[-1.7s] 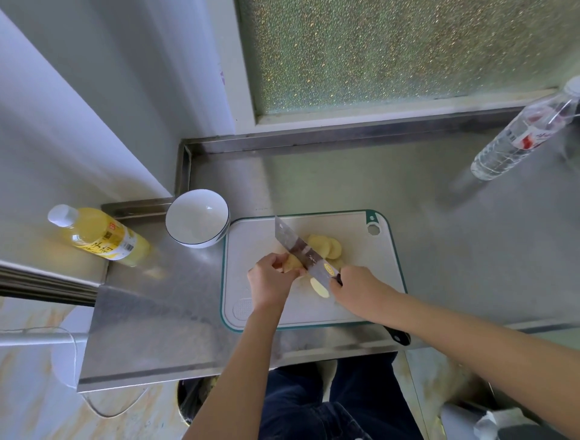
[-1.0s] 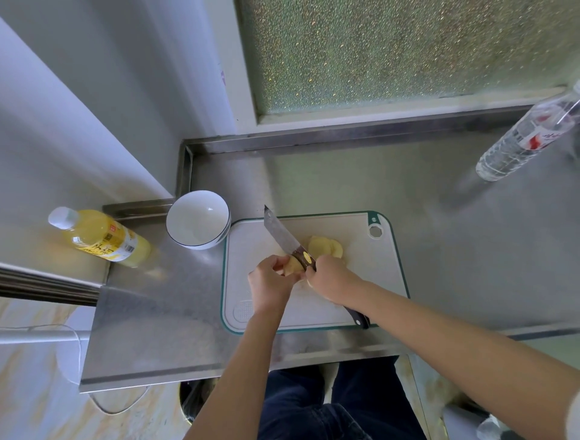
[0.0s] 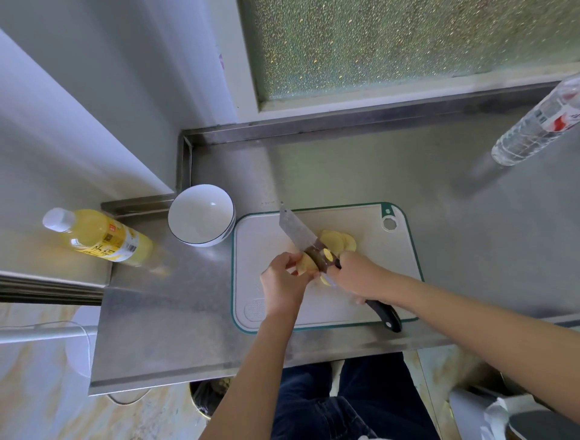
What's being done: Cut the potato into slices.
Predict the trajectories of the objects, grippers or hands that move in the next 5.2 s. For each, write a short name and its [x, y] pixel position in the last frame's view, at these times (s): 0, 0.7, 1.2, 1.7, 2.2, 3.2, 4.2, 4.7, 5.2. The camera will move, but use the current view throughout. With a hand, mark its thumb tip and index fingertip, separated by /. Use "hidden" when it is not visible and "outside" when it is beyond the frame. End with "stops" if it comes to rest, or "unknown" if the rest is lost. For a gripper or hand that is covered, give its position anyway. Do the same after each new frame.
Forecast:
kitchen knife with black handle: [315, 249] [323, 262] [312, 251] [335, 241] [328, 254] [318, 254] [320, 256] [306, 245] [307, 244]
right hand: [329, 266]/[339, 276] [337, 283]/[344, 295] [321, 271]/[326, 279] [347, 255]/[346, 258] [340, 269]/[345, 279] [329, 268]/[338, 279] [334, 269]/[346, 281] [318, 262]/[324, 270] [319, 262]/[326, 270]

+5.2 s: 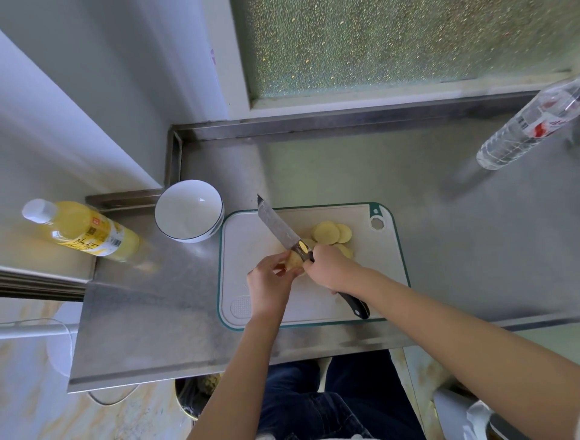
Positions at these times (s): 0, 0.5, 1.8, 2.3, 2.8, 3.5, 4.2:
kitchen knife with black handle: [295, 241] [307, 260] [317, 243] [322, 241] [324, 238] [322, 249] [304, 246]
right hand: [306, 259]/[312, 267] [318, 281]/[332, 291] [332, 262]/[336, 266] [336, 256]/[352, 263] [336, 250]/[347, 260] [339, 262]/[355, 265] [323, 256]/[326, 258]

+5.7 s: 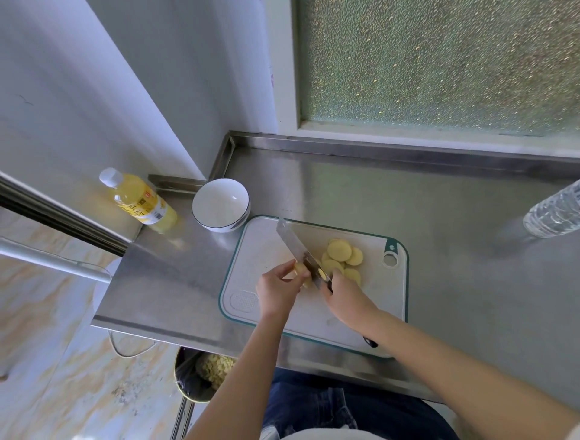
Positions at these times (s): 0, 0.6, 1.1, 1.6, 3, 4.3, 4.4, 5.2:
right hand: [320, 281]/[326, 288] [318, 282]/[326, 294] [329, 287]/[336, 296] [332, 291]/[338, 303] [318, 278]/[324, 292] [318, 276]/[320, 281] [318, 275]/[320, 279] [323, 283]/[327, 292]

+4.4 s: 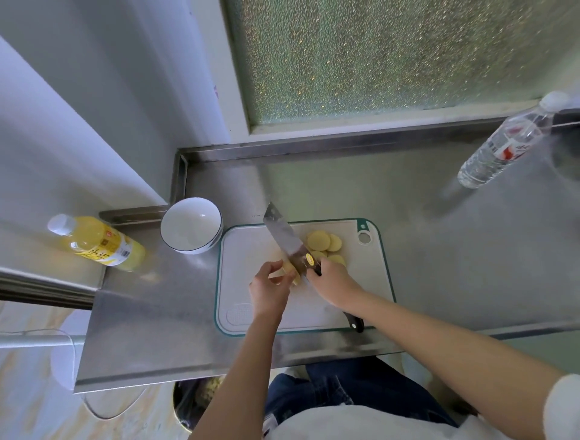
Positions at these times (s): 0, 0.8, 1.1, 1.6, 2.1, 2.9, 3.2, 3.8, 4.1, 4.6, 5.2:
kitchen knife with black handle: [299, 254] [304, 260] [304, 261] [307, 266] [294, 253] [301, 262] [292, 259] [297, 261] [302, 256] [304, 262] [306, 264]
right hand: [308, 268]/[310, 271] [315, 275]/[321, 282] [316, 275]/[325, 283] [322, 281]/[328, 290] [308, 267]/[312, 276] [316, 279]/[323, 291] [300, 277]/[303, 285] [305, 274]/[307, 279] [314, 271]/[322, 279] [317, 277]/[327, 286] [322, 278]/[330, 287]

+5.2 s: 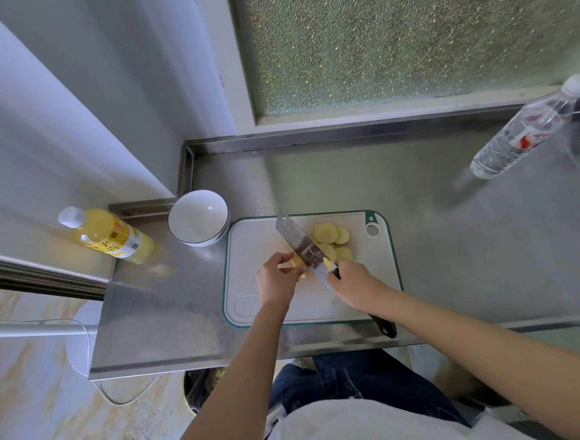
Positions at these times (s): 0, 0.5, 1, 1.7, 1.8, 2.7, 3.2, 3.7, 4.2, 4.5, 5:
kitchen knife with black handle: [314, 257] [301, 247] [315, 260] [301, 252] [299, 252] [310, 250] [314, 256] [309, 252] [303, 248] [311, 258] [306, 253]
right hand: [329, 271]/[337, 280] [312, 259]/[318, 271] [333, 277]/[339, 291] [305, 267]/[313, 282] [304, 268]/[310, 282] [321, 265]/[332, 274] [328, 273]/[334, 281] [319, 266]/[325, 275] [308, 262]/[314, 268] [322, 276]/[330, 285] [313, 270]/[321, 279]

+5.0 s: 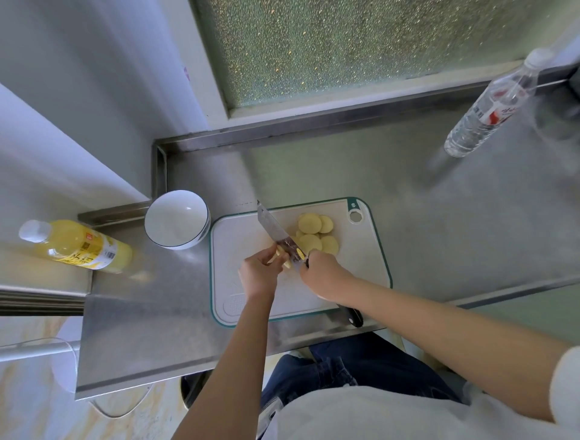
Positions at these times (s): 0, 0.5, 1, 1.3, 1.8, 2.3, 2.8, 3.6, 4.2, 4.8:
kitchen knife with black handle: [291, 246] [285, 246] [288, 253] [284, 251] [282, 247] [298, 246] [320, 226] [309, 231] [297, 246] [282, 262]
peeled potato piece: [283, 255] [280, 257] [280, 256] [279, 258] [281, 259] [283, 254] [288, 251] [275, 253] [274, 262] [273, 267]
left hand: [286, 254]/[276, 246] [284, 254]/[278, 247] [284, 255]/[275, 248] [283, 254]/[275, 249] [284, 256]/[275, 249] [287, 255]/[273, 248] [303, 253]/[282, 233] [270, 259]/[266, 247] [270, 272]/[261, 260] [283, 275]/[264, 259]
right hand: [300, 262]/[308, 271] [292, 261]/[294, 268] [303, 271]/[307, 274] [299, 266]/[302, 268] [294, 266]/[298, 278] [309, 257]/[312, 263] [330, 242]/[332, 248] [320, 245]/[321, 252] [307, 258]/[316, 264] [295, 280]/[303, 278]

